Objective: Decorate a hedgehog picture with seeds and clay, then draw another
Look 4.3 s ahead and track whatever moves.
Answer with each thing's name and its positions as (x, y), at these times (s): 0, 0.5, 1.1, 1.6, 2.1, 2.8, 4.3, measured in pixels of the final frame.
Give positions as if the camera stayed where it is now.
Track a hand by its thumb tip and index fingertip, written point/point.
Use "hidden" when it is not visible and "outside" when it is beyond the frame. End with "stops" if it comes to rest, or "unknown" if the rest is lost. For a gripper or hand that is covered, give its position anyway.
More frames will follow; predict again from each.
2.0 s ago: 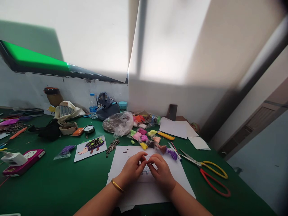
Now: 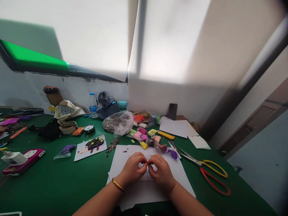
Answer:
small brown clay piece: (148, 163) (153, 155) (154, 156) (161, 157) (160, 159) hidden hidden
left hand: (145, 164)/(147, 166) (140, 153)/(141, 157) (135, 153)/(138, 153) (135, 152)/(138, 151) outside/(159, 199) outside/(161, 195) outside/(162, 195)
right hand: (151, 165)/(148, 166) (155, 155)/(153, 156) (155, 157)/(153, 155) (162, 158)/(161, 156) (163, 161)/(159, 160) (165, 170)/(157, 164) (163, 172)/(157, 170)

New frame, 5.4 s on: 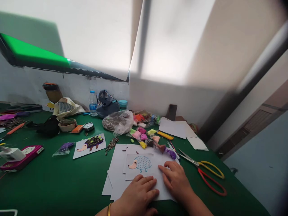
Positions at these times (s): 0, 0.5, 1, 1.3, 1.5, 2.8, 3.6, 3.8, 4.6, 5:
small brown clay piece: hidden (163, 171) hidden hidden hidden hidden hidden hidden (160, 169) (144, 171)
left hand: outside/(161, 193) outside/(161, 194) outside/(161, 194) outside/(160, 194) outside/(160, 195) outside/(161, 194) outside/(161, 194) outside/(161, 194) (144, 184)/(149, 177) (130, 157)/(132, 157)
right hand: (166, 173)/(159, 167) (168, 173)/(162, 170) (166, 174)/(161, 170) (167, 174)/(161, 171) (167, 174)/(162, 171) (167, 174)/(160, 169) (167, 175)/(160, 171) (167, 175)/(161, 172) (164, 170)/(162, 172) (147, 173)/(145, 174)

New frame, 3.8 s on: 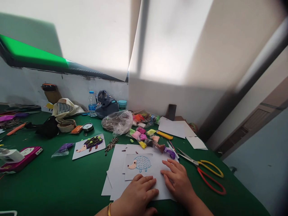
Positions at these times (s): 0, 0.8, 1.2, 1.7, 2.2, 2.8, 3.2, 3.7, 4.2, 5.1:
small brown clay piece: hidden (159, 169) (143, 171) (142, 172) stops
left hand: outside/(160, 194) (144, 184)/(148, 177) (129, 157)/(132, 157) (132, 160)/(134, 161) (132, 163)/(135, 163) (134, 181)/(137, 157) stops
right hand: (167, 174)/(160, 171) (163, 169)/(161, 171) (147, 173)/(144, 174) (145, 174)/(144, 176) (145, 175)/(144, 175) (146, 182)/(140, 178) (149, 180)/(141, 174) stops

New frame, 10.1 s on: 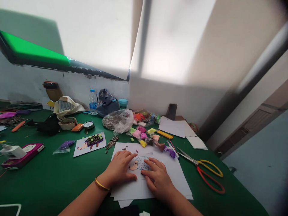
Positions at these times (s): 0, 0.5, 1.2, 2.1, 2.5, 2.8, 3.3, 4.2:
small brown clay piece: (137, 151) (137, 151) (137, 151) (140, 148) (152, 166) (151, 168) (159, 162) hidden
left hand: (135, 180)/(138, 156) (135, 181)/(138, 156) (136, 174)/(137, 153) (139, 149)/(140, 150) (151, 167)/(152, 158) (150, 169)/(152, 159) outside/(166, 194) outside/(165, 195)
right hand: (149, 178)/(141, 173) (150, 176)/(142, 168) (154, 171)/(149, 155) (155, 169)/(152, 154) (154, 167)/(151, 164) (154, 168)/(151, 169) (162, 162)/(159, 163) (162, 163)/(159, 164)

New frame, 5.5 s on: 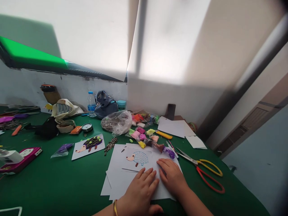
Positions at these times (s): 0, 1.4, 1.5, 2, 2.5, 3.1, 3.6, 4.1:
left hand: outside/(161, 181) outside/(162, 179) outside/(162, 179) outside/(162, 179) outside/(162, 178) outside/(163, 178) (164, 212)/(160, 180) (165, 210)/(160, 177)

